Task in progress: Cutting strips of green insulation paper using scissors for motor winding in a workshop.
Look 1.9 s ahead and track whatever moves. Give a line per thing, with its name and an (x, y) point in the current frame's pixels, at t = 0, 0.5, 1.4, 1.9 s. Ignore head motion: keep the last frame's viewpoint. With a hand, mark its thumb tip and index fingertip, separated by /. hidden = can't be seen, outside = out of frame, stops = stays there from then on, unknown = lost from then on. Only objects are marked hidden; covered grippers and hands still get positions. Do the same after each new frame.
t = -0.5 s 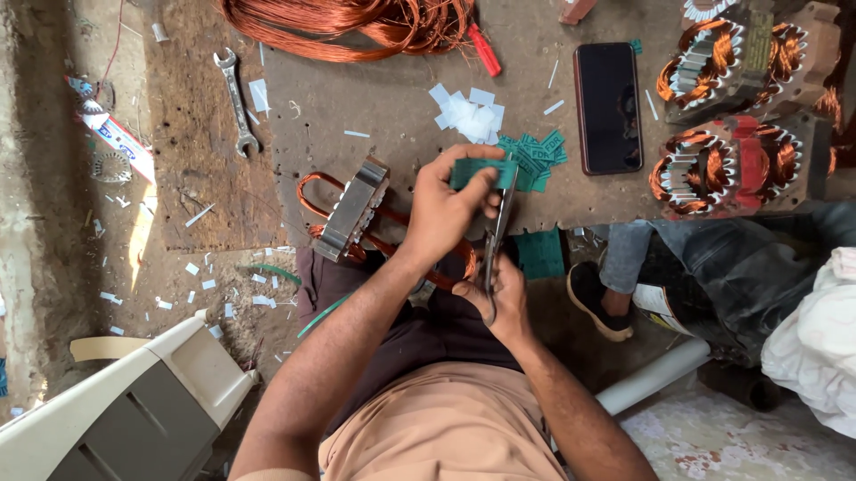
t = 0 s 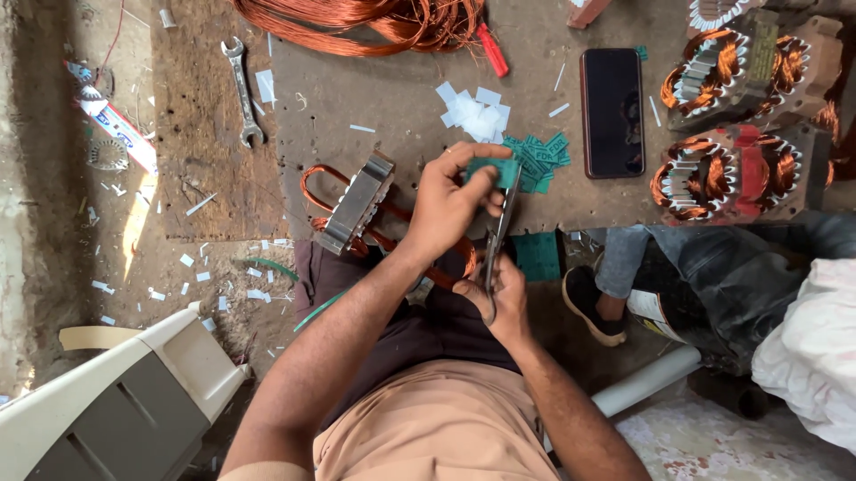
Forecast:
metal scissors: (496, 242) (496, 242) (507, 250) (496, 269)
green insulation paper strip: (491, 171) (497, 172) (504, 178) (508, 191)
left hand: (495, 170)/(508, 156) (493, 173)/(506, 157) (503, 177)/(495, 166) (507, 201)/(512, 177)
right hand: (456, 283)/(470, 264) (454, 285)/(468, 266) (462, 303)/(476, 277) (453, 318)/(472, 283)

